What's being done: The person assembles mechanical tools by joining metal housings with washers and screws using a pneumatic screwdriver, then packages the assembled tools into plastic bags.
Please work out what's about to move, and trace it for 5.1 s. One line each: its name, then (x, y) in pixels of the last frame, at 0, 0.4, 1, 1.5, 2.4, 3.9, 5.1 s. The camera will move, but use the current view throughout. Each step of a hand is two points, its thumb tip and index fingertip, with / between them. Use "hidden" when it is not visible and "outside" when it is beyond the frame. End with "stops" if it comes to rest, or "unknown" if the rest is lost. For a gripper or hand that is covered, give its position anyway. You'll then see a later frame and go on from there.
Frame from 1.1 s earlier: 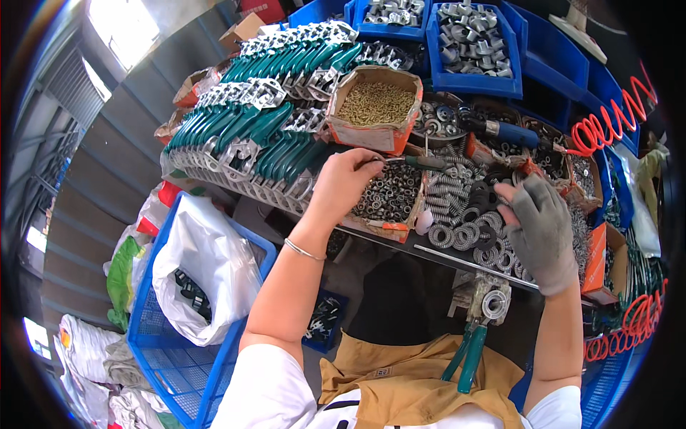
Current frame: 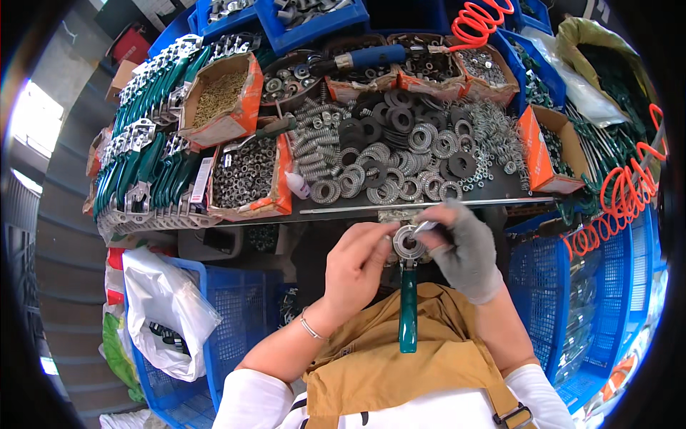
silver toothed washer: (424, 227) (405, 245) (401, 249) (398, 249) hidden hidden hidden
left hand: (390, 246)/(394, 229) (378, 239)/(383, 227) (395, 251)/(398, 239) (388, 252)/(391, 243) (290, 282)/(276, 269) (186, 345)/(184, 345) (418, 268)/(395, 239)
right hand: (426, 238)/(431, 216) (416, 248)/(415, 236) (522, 191)/(524, 187) (568, 182)/(573, 178) (420, 263)/(409, 223) (456, 128)/(465, 123) (444, 259)/(445, 254)

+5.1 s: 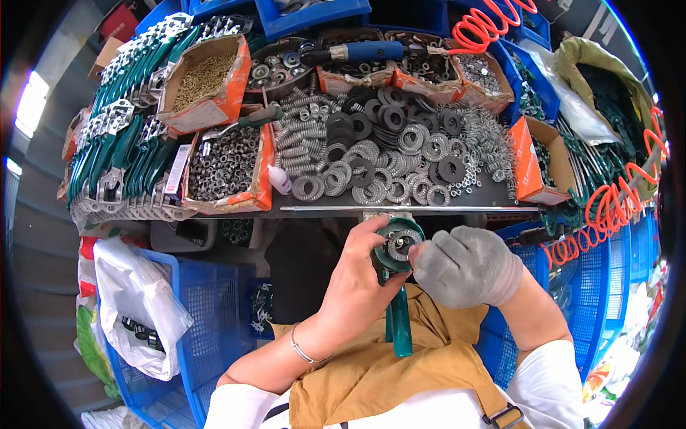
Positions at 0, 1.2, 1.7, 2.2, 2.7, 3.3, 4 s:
white squeeze bottle: (279, 179) (279, 179) (331, 148) (458, 166) (455, 228) (459, 245) (460, 251)
silver ribbed metal knob: hidden hidden hidden (358, 1) (413, 248) (414, 258) (412, 262)
left hand: (402, 271)/(381, 242) (261, 157)/(219, 127) outside (349, 5)/(340, 6) (412, 272)/(407, 242) (416, 282)/(400, 242) (395, 256)/(399, 250)
right hand: (430, 263)/(432, 259) (384, 178)/(384, 161) (332, 172)/(329, 139) (443, 186)/(453, 155) (465, 216)/(465, 210) (473, 243)/(469, 242) (474, 252)/(470, 249)

